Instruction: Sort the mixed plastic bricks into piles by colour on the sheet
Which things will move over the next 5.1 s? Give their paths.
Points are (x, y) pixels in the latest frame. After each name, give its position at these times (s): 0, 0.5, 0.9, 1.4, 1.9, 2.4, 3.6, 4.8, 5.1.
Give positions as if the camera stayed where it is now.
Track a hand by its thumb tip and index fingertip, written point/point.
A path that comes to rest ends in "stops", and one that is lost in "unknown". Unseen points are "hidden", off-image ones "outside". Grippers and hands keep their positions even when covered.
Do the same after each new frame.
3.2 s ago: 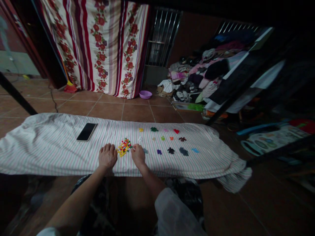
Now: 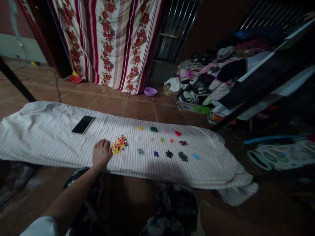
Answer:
small red brick: hidden hidden hidden hidden hidden hidden (148, 148) (171, 131) (173, 131)

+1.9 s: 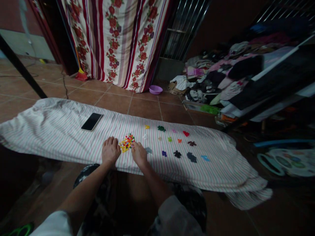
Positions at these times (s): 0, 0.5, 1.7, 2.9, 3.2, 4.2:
small red brick: hidden hidden (156, 147) (179, 131) (181, 131) hidden
right hand: (134, 148)/(131, 146) (133, 149)/(132, 148) (157, 150)/(155, 147) (180, 133)/(177, 131) (182, 132)/(179, 130) (137, 149)/(134, 147)

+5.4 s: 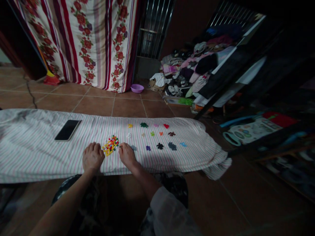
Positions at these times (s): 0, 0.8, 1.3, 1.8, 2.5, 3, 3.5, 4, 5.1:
small red brick: (120, 146) (131, 142) (151, 128) hidden hidden hidden hidden hidden hidden
left hand: (100, 150)/(99, 145) (100, 150)/(99, 145) (100, 150)/(100, 145) (100, 149)/(99, 144) (100, 149)/(99, 144) (100, 149)/(100, 145) (109, 156)/(101, 146) (110, 150)/(106, 142) (118, 141)/(120, 140)
right hand: (121, 148)/(119, 147) (132, 144)/(129, 142) (151, 129)/(148, 127) unknown

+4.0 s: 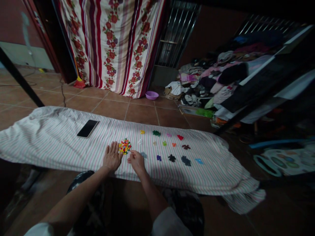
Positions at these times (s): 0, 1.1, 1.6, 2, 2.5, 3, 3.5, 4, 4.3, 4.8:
left hand: (122, 153)/(119, 144) (129, 146)/(131, 145) (118, 151)/(124, 147) (115, 152)/(120, 144) (114, 153)/(119, 144) (113, 158)/(119, 152) stops
right hand: (131, 154)/(128, 152) (132, 155)/(128, 152) (131, 155)/(128, 152) (130, 156)/(126, 153) (130, 157)/(126, 152) (130, 158)/(125, 154) (125, 146)/(123, 146) (122, 146)/(121, 146) (121, 146)/(119, 147) (122, 144)/(119, 143)

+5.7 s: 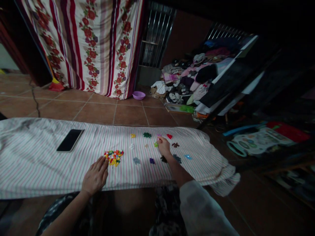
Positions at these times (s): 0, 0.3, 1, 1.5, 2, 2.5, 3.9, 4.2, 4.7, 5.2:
small lime green brick: hidden hidden hidden hidden hidden hidden (145, 143) (159, 143) stops

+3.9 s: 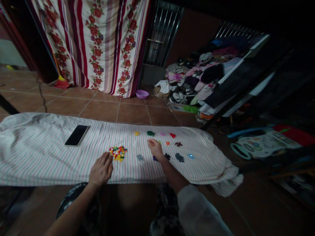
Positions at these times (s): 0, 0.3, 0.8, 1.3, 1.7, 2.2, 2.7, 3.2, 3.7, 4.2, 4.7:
small lime green brick: (148, 141) (162, 142) (160, 141) (160, 141) hidden hidden hidden hidden hidden hidden hidden
right hand: (149, 143)/(147, 142) (162, 143)/(161, 141) (162, 143)/(158, 142) (162, 142)/(159, 140) (138, 152)/(134, 151) (126, 158)/(122, 155) (127, 157)/(124, 156) (127, 159)/(123, 154) (127, 160)/(121, 154) (127, 161)/(121, 155) (125, 157)/(121, 155)

